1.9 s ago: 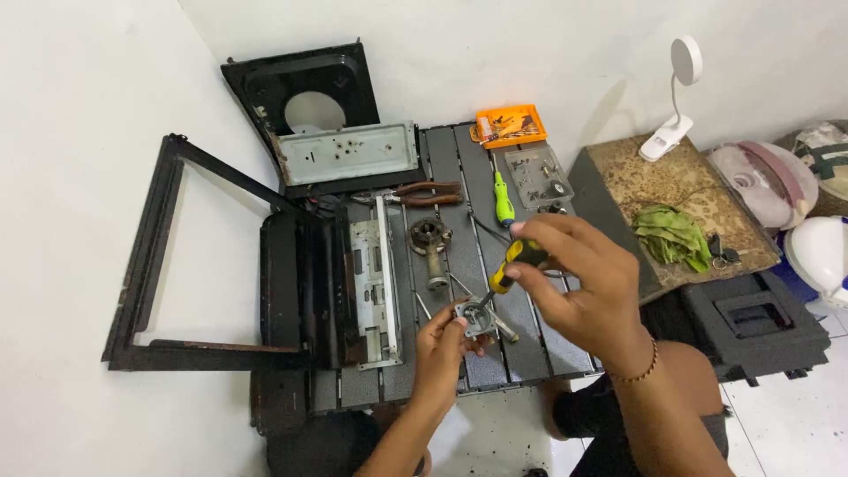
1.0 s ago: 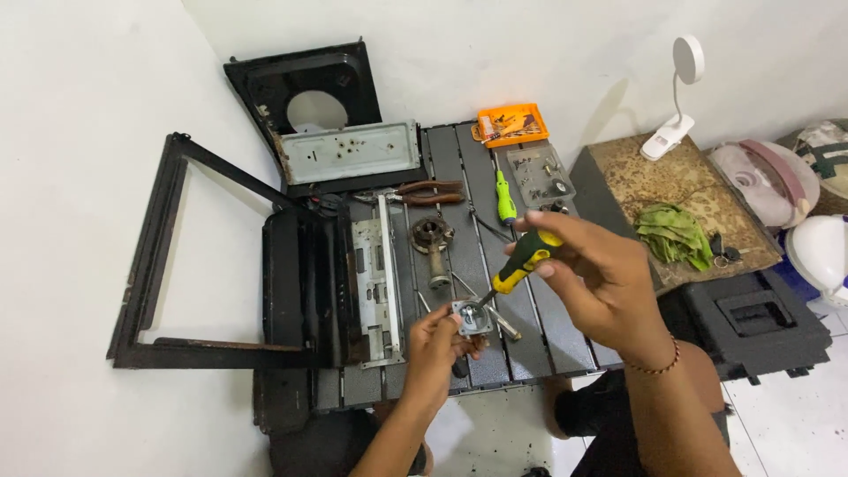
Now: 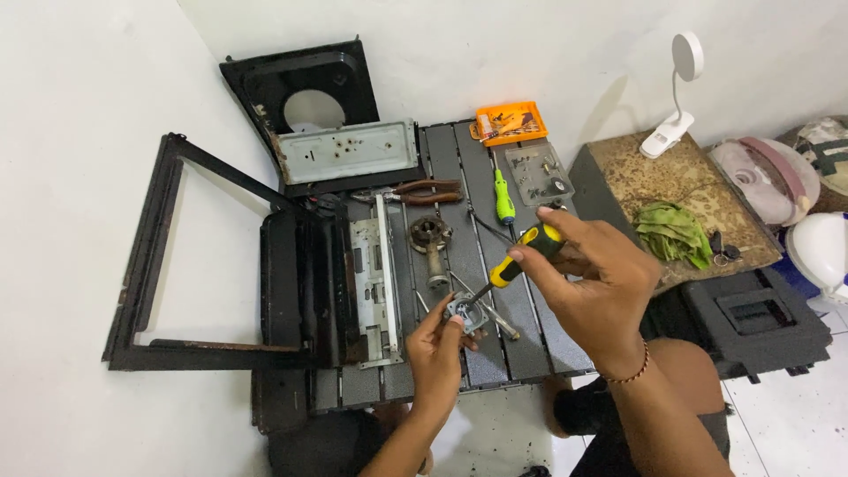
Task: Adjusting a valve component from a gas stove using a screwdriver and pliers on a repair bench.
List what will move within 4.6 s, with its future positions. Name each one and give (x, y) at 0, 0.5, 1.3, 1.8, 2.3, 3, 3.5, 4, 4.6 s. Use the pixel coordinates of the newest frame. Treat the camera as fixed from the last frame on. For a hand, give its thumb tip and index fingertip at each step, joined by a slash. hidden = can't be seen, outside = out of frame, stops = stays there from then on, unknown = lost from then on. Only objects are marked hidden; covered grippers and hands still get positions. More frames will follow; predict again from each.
yellow and dark green screwdriver: (511, 266) (509, 273) (542, 253) (544, 255) (529, 264) (524, 266) (517, 273) (515, 276) (520, 271)
silver gas valve body: (468, 315) (471, 321) (476, 324) (473, 322) (474, 325) (474, 325) (483, 322) (496, 335) (479, 315)
left hand: (457, 318)/(453, 292) (458, 318)/(464, 327) (462, 327)/(473, 309) (464, 329)/(458, 295) (457, 328)/(469, 301) (460, 327)/(470, 302) (471, 326)/(478, 306) (485, 333)/(497, 324) (467, 314)/(477, 317)
right hand: (513, 245)/(543, 215) (532, 269)/(526, 234) (557, 245)/(589, 180) (564, 236)/(603, 179) (546, 258)/(583, 200) (538, 262)/(567, 205) (539, 270)/(558, 213) (527, 266)/(522, 232) (517, 269)/(543, 228)

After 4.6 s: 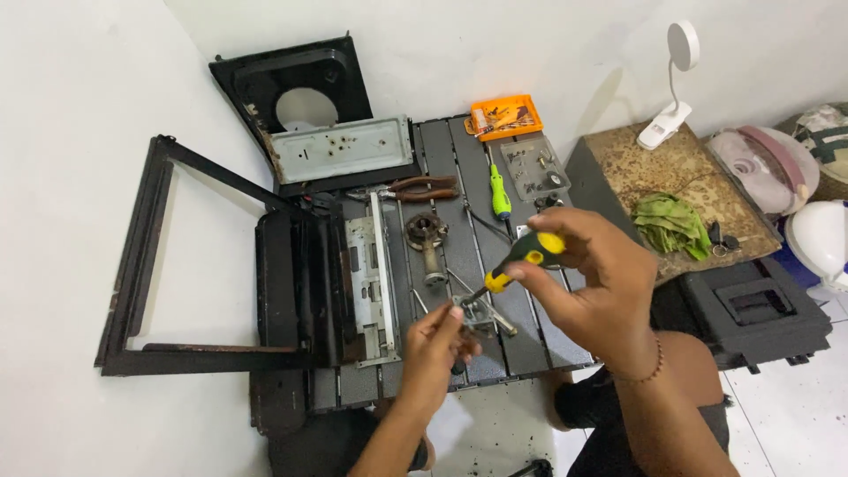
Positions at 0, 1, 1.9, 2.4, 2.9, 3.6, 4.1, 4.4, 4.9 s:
yellow and dark green screwdriver: (511, 268) (534, 269) (495, 306) (512, 330) (529, 328) (547, 242) (517, 288) (510, 291) (506, 288)
silver gas valve body: (474, 311) (453, 325) (450, 323) (453, 263) (415, 275) (399, 296) (397, 302) (403, 304) (407, 301)
left hand: (462, 311)/(473, 314) (467, 342)/(442, 300) (480, 350)/(446, 308) (478, 343)/(439, 240) (431, 298)/(407, 251) (420, 314)/(401, 268) (429, 318)/(407, 273) (434, 318)/(414, 274) (436, 321)/(419, 274)
right hand: (508, 266)/(535, 224) (567, 248)/(570, 222) (461, 321)/(469, 331) (468, 265)/(463, 274) (492, 268)/(492, 290) (568, 239)/(543, 234) (525, 297)/(507, 278) (515, 297)/(505, 281) (511, 296)/(498, 281)

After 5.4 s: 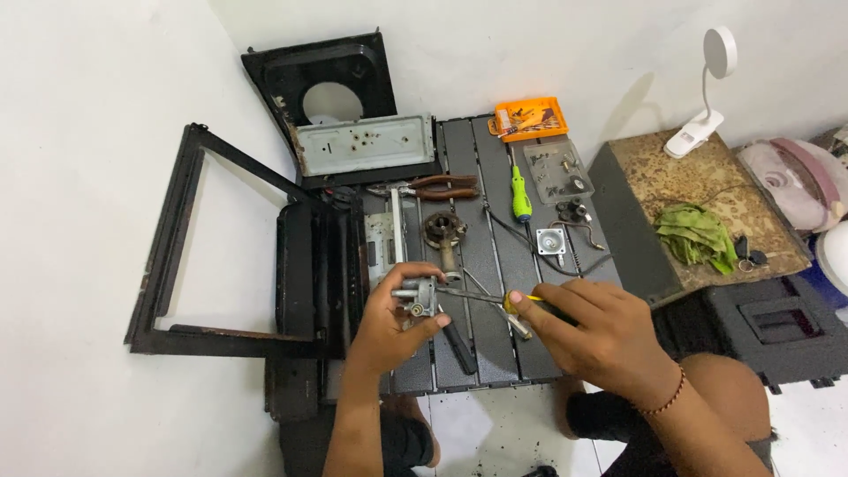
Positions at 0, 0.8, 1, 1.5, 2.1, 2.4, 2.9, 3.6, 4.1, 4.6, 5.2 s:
yellow and dark green screwdriver: (519, 303) (546, 312) (530, 308) (507, 316) (497, 295) (504, 291) (505, 284) (489, 319) stops
silver gas valve body: (420, 297) (424, 306) (419, 293) (411, 305) (412, 276) (412, 275) (412, 266) (416, 409) (427, 414) (421, 407) (424, 405)
left hand: (448, 319)/(437, 277) (448, 318)/(442, 283) (442, 311)/(435, 277) (437, 317)/(432, 283) (440, 290)/(424, 256) (439, 290)/(416, 254) (392, 268)/(401, 240) (395, 397)/(409, 378) (420, 416)/(423, 402) (410, 402)/(422, 371) (413, 400)/(409, 379)
right hand: (528, 312)/(515, 300) (528, 325)/(520, 309) (528, 326)/(522, 293) (520, 321)/(510, 306) (516, 300)/(512, 283) (527, 300)/(522, 283) (515, 293)/(534, 292) (456, 348)/(452, 333) (442, 364)/(438, 351) (446, 361)/(436, 360) (432, 357)/(440, 359)

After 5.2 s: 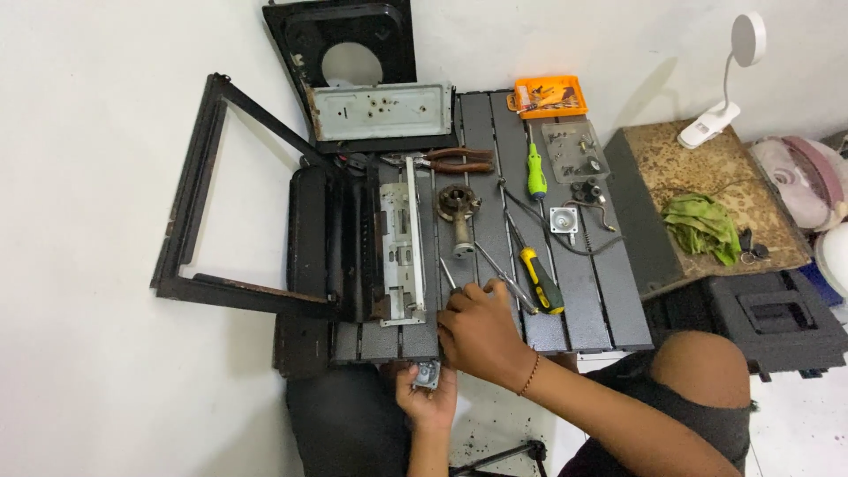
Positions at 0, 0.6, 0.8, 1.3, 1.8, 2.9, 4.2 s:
silver gas valve body: (425, 375) (423, 376) (447, 407) (467, 259) (460, 272) (477, 287) (476, 294)
left hand: (416, 369)/(412, 349) (411, 371)/(427, 351) (429, 390)/(463, 405) (455, 267)/(469, 233) (445, 283)/(460, 245) (472, 307)/(475, 258) (481, 314)/(480, 271)
right hand: (441, 326)/(448, 328) (440, 319)/(450, 316) (467, 290)/(465, 298) (520, 237)/(525, 242) (521, 256)/(521, 257) (495, 284)/(498, 284) (495, 293)/(494, 298)

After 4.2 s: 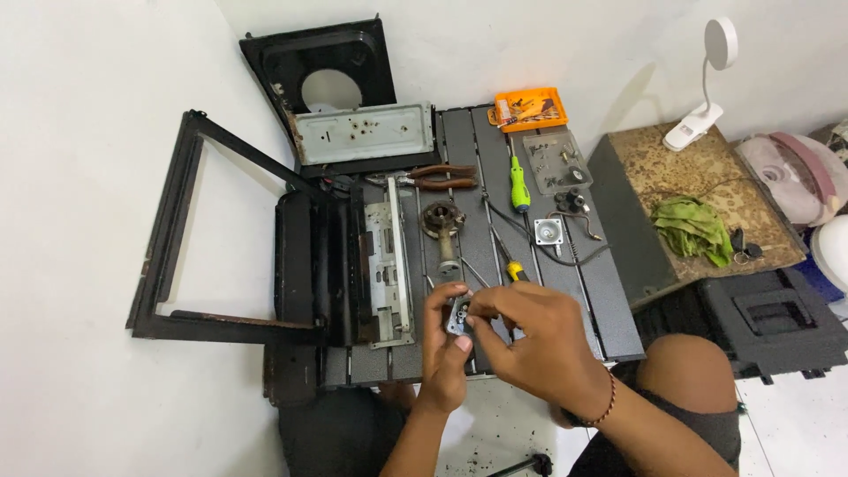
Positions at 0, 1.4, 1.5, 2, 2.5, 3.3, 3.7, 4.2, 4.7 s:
silver gas valve body: (458, 315) (457, 320) (457, 319) (458, 331) (457, 331) (457, 333) (468, 340) (468, 333) (460, 332)
left hand: (464, 337)/(462, 292) (462, 347)/(456, 298) (464, 347)/(458, 297) (467, 354)/(461, 307) (466, 351)/(458, 311) (464, 354)/(457, 311) (470, 360)/(471, 314) (470, 353)/(473, 307) (466, 356)/(456, 311)
right hand: (476, 315)/(475, 320) (474, 321)/(469, 315) (474, 322)/(471, 316) (478, 322)/(471, 324) (476, 324)/(472, 332) (470, 333)/(470, 324) (479, 342)/(479, 333) (489, 340)/(487, 329) (473, 333)/(474, 333)

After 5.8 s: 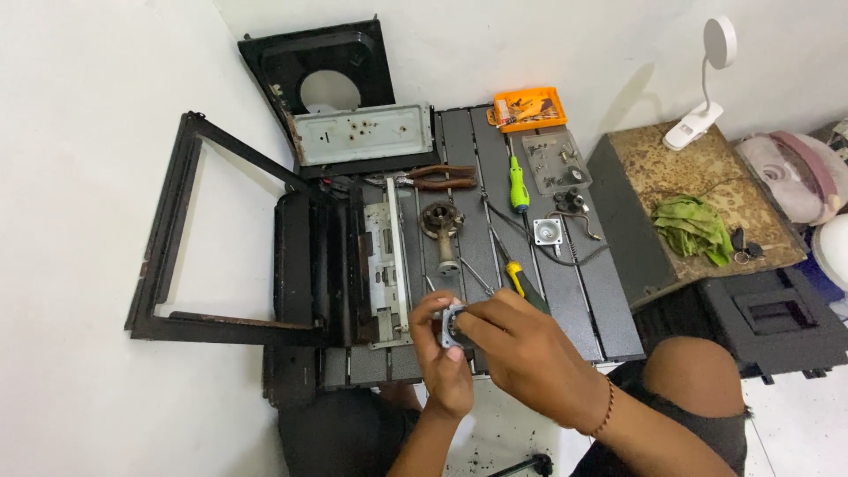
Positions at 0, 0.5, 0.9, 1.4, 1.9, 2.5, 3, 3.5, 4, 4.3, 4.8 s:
silver gas valve body: (453, 326) (453, 321) (459, 324) (454, 328) (454, 320) (465, 303) (460, 303) (456, 307) (452, 313) (462, 309) (471, 310)
left hand: (457, 349)/(448, 307) (457, 342)/(452, 301) (467, 344)/(456, 304) (463, 349)/(450, 308) (467, 341)/(440, 302) (470, 317)/(464, 282) (463, 320)/(453, 288) (470, 320)/(459, 299) (459, 324)/(453, 303) (469, 316)/(462, 296) (453, 313)/(455, 293)
right hand: (481, 325)/(460, 322) (481, 320)/(463, 323) (474, 327)/(467, 320) (481, 321)/(470, 322) (473, 324)/(464, 316) (493, 310)/(490, 311) (493, 309)/(479, 299) (499, 322)/(478, 310) (487, 334)/(469, 314) (489, 313)/(473, 308) (489, 333)/(477, 284)

